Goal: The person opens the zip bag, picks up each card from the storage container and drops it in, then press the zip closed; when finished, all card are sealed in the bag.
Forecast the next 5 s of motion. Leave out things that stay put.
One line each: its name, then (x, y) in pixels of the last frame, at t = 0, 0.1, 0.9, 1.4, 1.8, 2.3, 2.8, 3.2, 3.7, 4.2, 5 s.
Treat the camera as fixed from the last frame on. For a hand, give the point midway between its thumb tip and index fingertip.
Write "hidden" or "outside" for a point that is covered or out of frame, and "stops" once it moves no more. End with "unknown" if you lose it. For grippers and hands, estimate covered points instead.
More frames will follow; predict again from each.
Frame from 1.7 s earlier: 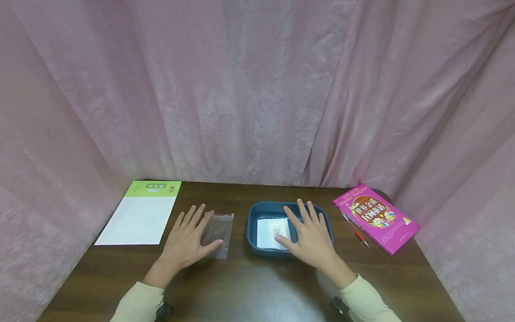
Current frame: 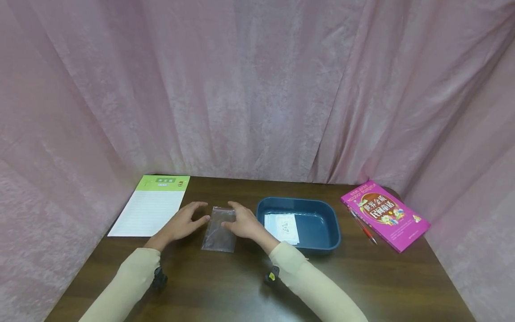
clear plastic zip bag: (220, 230) (220, 230) (220, 229) (222, 229) (218, 230) (214, 228) (216, 229) (221, 234) (238, 241) (262, 242) (285, 251)
left hand: (206, 209) (207, 209) (211, 208) (211, 209) (206, 207) (199, 203) (204, 205) (209, 212) (226, 218) (249, 222) (272, 237)
right hand: (224, 211) (223, 212) (228, 212) (228, 211) (229, 208) (223, 207) (224, 206) (230, 211) (247, 216) (269, 217) (291, 232)

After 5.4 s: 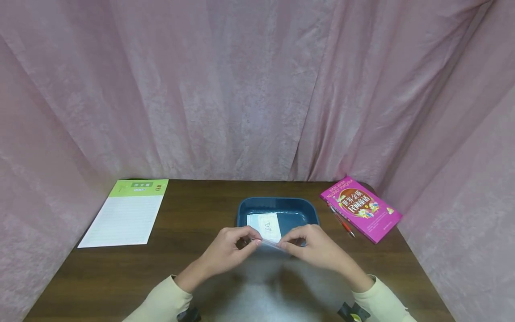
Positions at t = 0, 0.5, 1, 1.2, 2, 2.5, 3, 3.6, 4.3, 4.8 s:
left hand: (259, 242) (259, 245) (258, 245) (258, 244) (254, 250) (264, 252) (265, 251) (263, 251) (257, 248) (258, 251)
right hand: (277, 246) (276, 255) (276, 255) (276, 254) (276, 256) (273, 256) (273, 258) (271, 261) (268, 256) (263, 257)

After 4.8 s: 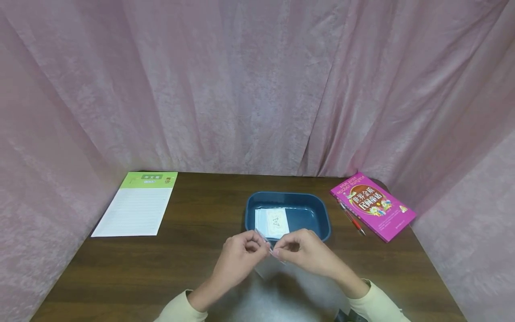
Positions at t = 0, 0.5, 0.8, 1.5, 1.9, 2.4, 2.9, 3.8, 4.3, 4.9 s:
left hand: (265, 247) (264, 248) (262, 250) (257, 237) (257, 238) (261, 249) (263, 254) (256, 240) (256, 237) (254, 231)
right hand: (270, 254) (271, 252) (272, 252) (273, 252) (278, 248) (282, 240) (277, 238) (279, 238) (281, 234) (290, 211)

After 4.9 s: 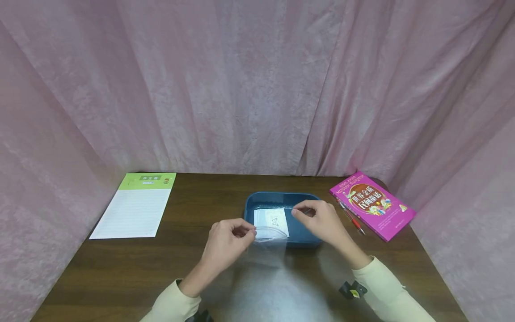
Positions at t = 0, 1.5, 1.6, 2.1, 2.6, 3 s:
right hand: (289, 211) (278, 215) (278, 215) (281, 210) (285, 209) (290, 205)

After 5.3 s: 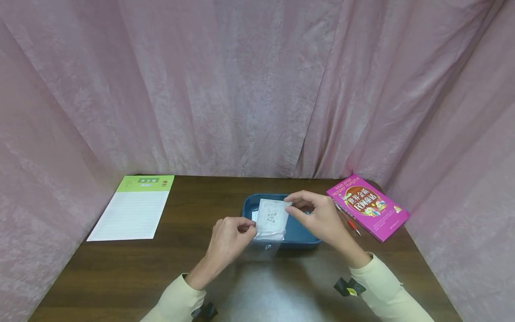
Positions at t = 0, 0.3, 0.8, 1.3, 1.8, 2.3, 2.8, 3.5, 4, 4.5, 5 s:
white paper card with writing: hidden (271, 220) (268, 227) (267, 238) (263, 247) (262, 249) stops

